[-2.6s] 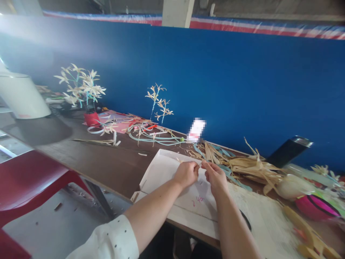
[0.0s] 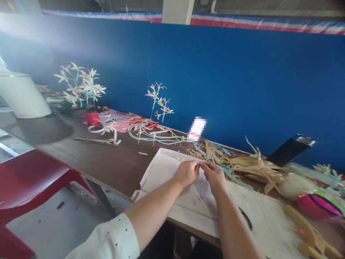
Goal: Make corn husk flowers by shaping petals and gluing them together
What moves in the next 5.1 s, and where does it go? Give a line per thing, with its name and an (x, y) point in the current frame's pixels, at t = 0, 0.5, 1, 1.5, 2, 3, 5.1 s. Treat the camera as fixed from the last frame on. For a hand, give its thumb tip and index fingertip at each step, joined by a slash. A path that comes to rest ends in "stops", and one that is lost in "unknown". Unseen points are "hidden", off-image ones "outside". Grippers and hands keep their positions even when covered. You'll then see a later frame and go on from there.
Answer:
right hand: (200, 162)/(201, 165) (206, 158)/(207, 160) (203, 160)/(207, 159) (207, 159)/(206, 161) (204, 161)/(204, 165) (207, 160)/(208, 163) (295, 231)/(311, 253)

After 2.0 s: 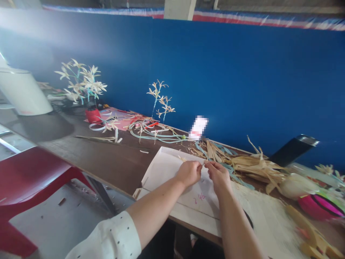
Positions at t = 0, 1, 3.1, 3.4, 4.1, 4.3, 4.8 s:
yellow hot glue gun: (309, 232) (309, 232) (308, 230) (325, 237) (328, 220) (275, 197) (232, 184)
right hand: (205, 160)/(206, 165) (209, 159)/(209, 163) (296, 231)/(312, 253) (324, 244)/outside (292, 220)/(304, 224) (257, 204)/(259, 208) (219, 193)/(219, 193)

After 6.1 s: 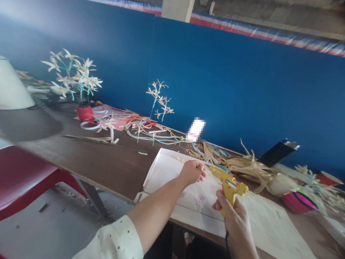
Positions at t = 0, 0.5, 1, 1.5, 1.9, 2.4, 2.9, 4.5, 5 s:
yellow hot glue gun: (230, 184) (229, 184) (230, 184) (229, 184) (228, 184) (227, 183) (227, 183) (313, 233) (303, 226)
right hand: (218, 193)/(219, 200) (218, 192)/(219, 198) (218, 191)/(219, 200) (217, 192)/(219, 202) (218, 192)/(220, 201) (217, 192)/(219, 201) (218, 192)/(219, 202) (307, 232)/(306, 230) (299, 228)/(296, 222)

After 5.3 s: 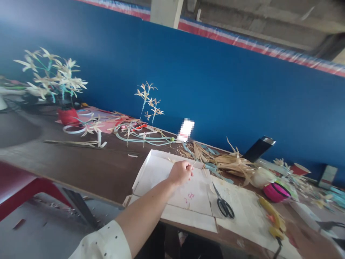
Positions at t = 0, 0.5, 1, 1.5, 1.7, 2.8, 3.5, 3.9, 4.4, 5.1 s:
small corn husk petal piece: (191, 166) (192, 160) (187, 159) (184, 161) (188, 160) (196, 166) (187, 162) stops
left hand: (191, 166)/(193, 171) (186, 160)/(189, 163) (183, 157)/(186, 160) (181, 158)/(184, 161) (185, 163)/(187, 168) (190, 165)/(192, 169) (184, 161)/(186, 166) (187, 160)/(188, 164) (189, 161)/(189, 166) (187, 159)/(189, 162)

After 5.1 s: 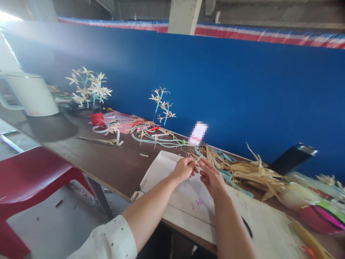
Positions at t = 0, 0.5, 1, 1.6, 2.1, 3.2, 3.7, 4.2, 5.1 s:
right hand: (201, 164)/(200, 158) (203, 162)/(203, 165) (204, 164)/(202, 156) (200, 161)/(200, 163) (207, 161)/(205, 159) (208, 160)/(204, 158) (205, 161)/(204, 163) (202, 163)/(200, 163) (204, 163)/(204, 165)

